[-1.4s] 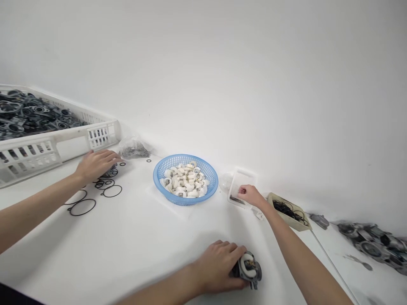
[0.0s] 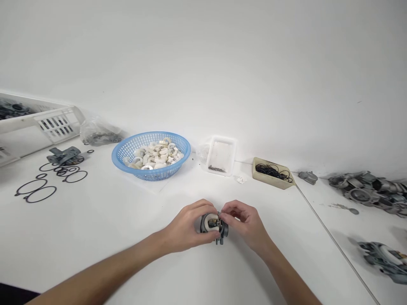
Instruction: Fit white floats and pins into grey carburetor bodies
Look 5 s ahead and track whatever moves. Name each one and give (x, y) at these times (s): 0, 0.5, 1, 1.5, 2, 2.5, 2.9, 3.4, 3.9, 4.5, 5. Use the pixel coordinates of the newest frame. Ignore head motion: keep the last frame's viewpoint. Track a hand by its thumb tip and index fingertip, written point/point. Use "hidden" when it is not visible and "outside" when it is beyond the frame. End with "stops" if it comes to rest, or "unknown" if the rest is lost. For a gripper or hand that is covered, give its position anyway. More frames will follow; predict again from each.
right hand: (221, 213)/(223, 215) (222, 210)/(221, 211) (221, 210)/(221, 209) (220, 210)/(221, 213) (227, 203)/(220, 216) (232, 202)/(220, 204) (231, 203)/(220, 209) (228, 211)/(220, 210) (228, 229)/(219, 211) (229, 222)/(221, 216) (224, 216)/(224, 224)

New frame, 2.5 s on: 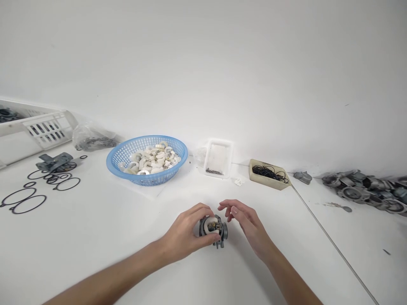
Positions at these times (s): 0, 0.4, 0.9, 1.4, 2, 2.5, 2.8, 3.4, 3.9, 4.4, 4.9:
small metal pin: (219, 224) (219, 223) (219, 223) (219, 222) (219, 221) stops
left hand: (218, 236)/(215, 222) (218, 236)/(216, 222) (218, 238)/(216, 221) (214, 243)/(218, 220) (216, 245)/(220, 223) (216, 247)/(224, 225) (216, 245)/(225, 222) (214, 245)/(223, 219) (216, 237)/(222, 222) stops
right hand: (231, 205)/(219, 207) (229, 206)/(218, 212) (227, 214)/(219, 214) (227, 233)/(218, 215) (228, 226)/(220, 220) (223, 220)/(223, 228) (223, 216)/(223, 226) (226, 210)/(227, 220) (225, 212)/(227, 222) (224, 212)/(225, 222) (223, 215)/(222, 224)

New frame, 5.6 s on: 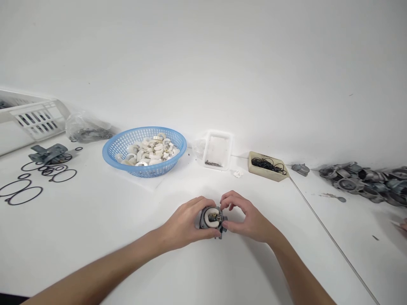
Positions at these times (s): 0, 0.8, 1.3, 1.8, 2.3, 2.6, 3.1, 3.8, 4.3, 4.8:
left hand: (220, 234)/(218, 213) (218, 226)/(218, 213) (217, 226)/(218, 212) (218, 227)/(217, 212) (218, 227)/(217, 212) (219, 226)/(217, 212) (218, 227)/(217, 213) stops

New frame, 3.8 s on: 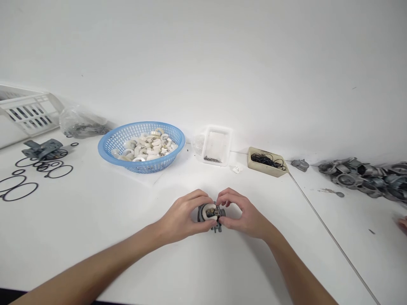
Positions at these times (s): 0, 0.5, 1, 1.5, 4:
left hand: (213, 222)/(216, 208) (214, 222)/(216, 208) (214, 222)/(216, 209) (214, 222)/(216, 209) (206, 206)/(211, 196)

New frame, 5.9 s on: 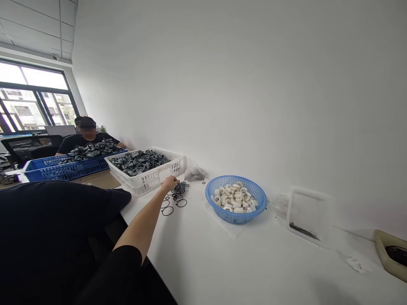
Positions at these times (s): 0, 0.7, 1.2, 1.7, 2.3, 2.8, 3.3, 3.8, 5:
grey carburetor body: (180, 188) (221, 171) outside outside outside outside outside outside outside
left hand: (181, 182)/(179, 180) (222, 165)/(220, 165) outside outside (352, 287)/(344, 272) outside/(320, 292) outside/(307, 299) outside outside/(309, 290)

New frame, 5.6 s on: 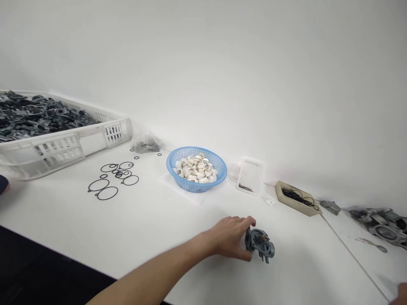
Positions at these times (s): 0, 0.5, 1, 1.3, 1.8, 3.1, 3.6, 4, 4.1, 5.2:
grey carburetor body: (259, 243) (252, 245) (245, 246) (247, 244) (258, 242) stops
white plastic float: hidden hidden hidden (185, 166) (228, 182) (271, 235) (267, 230) stops

